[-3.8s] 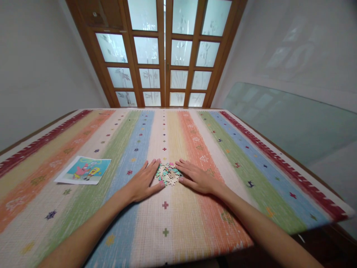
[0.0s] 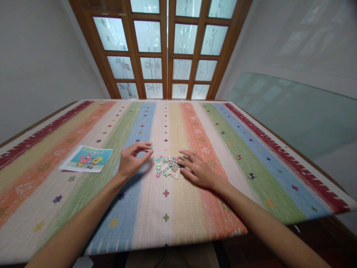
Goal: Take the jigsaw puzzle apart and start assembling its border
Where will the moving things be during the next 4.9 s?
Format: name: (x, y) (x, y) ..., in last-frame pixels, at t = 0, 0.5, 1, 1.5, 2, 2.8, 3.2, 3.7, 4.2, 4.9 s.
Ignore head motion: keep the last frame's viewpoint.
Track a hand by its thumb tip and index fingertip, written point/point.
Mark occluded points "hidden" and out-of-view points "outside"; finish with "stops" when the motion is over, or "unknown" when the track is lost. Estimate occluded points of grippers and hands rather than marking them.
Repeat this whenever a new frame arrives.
light green puzzle piece: (151, 147) (150, 148) (142, 142) stops
teal puzzle piece: hidden hidden hidden (158, 160) (159, 160) (153, 155) (152, 154) (152, 149) (136, 145) (136, 144)
left hand: (153, 152)/(149, 150) (151, 150)/(151, 148) (143, 145)/(143, 142) (151, 156)/(152, 153) (159, 162)/(159, 162) (154, 158)/(154, 155) (154, 159)/(152, 153) (151, 152)/(149, 147) (135, 143)/(132, 143) (149, 148)/(150, 147)
right hand: (183, 169)/(176, 166) (182, 169)/(176, 165) (182, 169)/(177, 165) (185, 165)/(179, 160) (188, 162)/(183, 158) (187, 162)/(182, 157) (187, 163)/(181, 157) (186, 163)/(181, 158) stops

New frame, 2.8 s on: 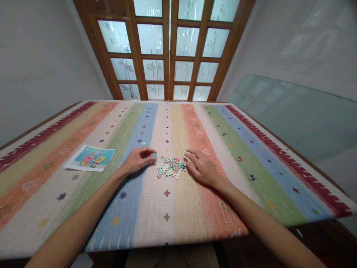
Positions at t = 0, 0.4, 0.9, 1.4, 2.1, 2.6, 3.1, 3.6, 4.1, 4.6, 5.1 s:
teal puzzle piece: (155, 156) (154, 154) (154, 149) (138, 145) stops
pink puzzle piece: hidden hidden hidden hidden hidden hidden hidden (156, 163) (156, 157) (152, 156) (152, 161)
left hand: (156, 158)/(155, 155) (156, 159)/(153, 154) (152, 152)/(150, 147) (137, 143)/(134, 143) (150, 148)/(152, 148) (162, 159)/(163, 159) (156, 161)/(157, 160) (156, 164)/(155, 166) (152, 158)/(148, 160) (152, 160)/(153, 149) (152, 162)/(156, 151)

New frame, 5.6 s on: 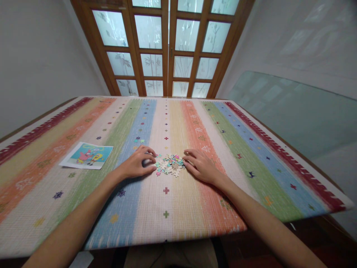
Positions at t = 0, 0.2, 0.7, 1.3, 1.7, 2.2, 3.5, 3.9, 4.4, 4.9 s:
pale green and white puzzle piece: hidden (157, 164) (156, 161) (149, 148) (149, 148) (134, 140) (130, 140) stops
green patterned puzzle piece: hidden hidden hidden hidden hidden hidden hidden (158, 164) (157, 157) (153, 155)
left hand: (155, 167)/(154, 167) (155, 168)/(154, 168) (154, 162)/(154, 164) (150, 151)/(148, 149) (148, 151)/(146, 137) (134, 141)/(134, 141) (151, 162)/(155, 160) (155, 168)/(158, 169) (155, 161)/(159, 159) (153, 158)/(154, 153)

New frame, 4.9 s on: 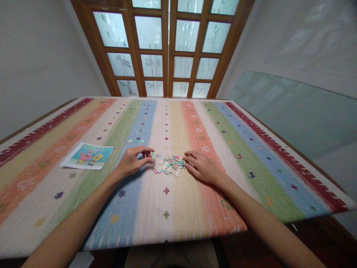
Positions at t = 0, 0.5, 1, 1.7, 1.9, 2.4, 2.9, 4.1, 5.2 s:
green patterned puzzle piece: (153, 155) (152, 151) (150, 142) stops
turquoise puzzle piece: hidden hidden hidden hidden hidden (161, 162) (159, 157) (153, 150) (153, 150)
left hand: (153, 158)/(154, 153) (152, 155)/(154, 151) (151, 144)/(151, 142) (149, 147)/(152, 141) (158, 161)/(160, 157) (162, 165)/(161, 166) (159, 159)/(161, 151) (153, 152)/(152, 151) (153, 153)/(151, 149)

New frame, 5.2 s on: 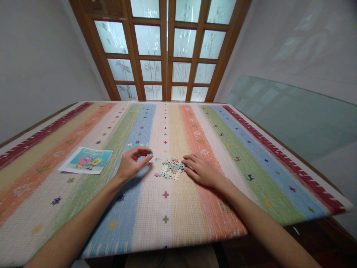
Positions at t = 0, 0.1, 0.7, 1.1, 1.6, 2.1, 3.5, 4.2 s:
turquoise puzzle piece: (152, 153) (152, 153) (153, 155) (153, 154) (151, 155) (147, 151) hidden (135, 151)
left hand: (152, 157)/(150, 153) (152, 157)/(151, 152) (153, 159)/(153, 156) (152, 157)/(153, 153) (152, 159)/(153, 153) (147, 154)/(148, 149) (145, 159)/(146, 156) (152, 173)/(154, 173)

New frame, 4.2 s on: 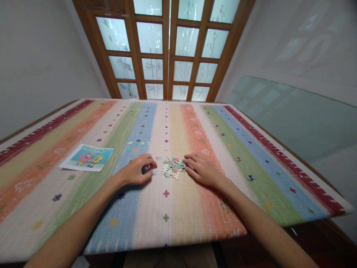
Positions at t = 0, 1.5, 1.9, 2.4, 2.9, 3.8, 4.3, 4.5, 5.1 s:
teal and yellow puzzle piece: (154, 170) (151, 153) (142, 148) (135, 152) (131, 148) stops
left hand: (153, 172)/(154, 172) (150, 156)/(152, 154) (142, 150)/(142, 149) (135, 153)/(135, 154) (133, 149)/(134, 146) (153, 171)/(155, 163) (160, 172)/(166, 162) (166, 177)/(170, 170) (167, 176)/(167, 177)

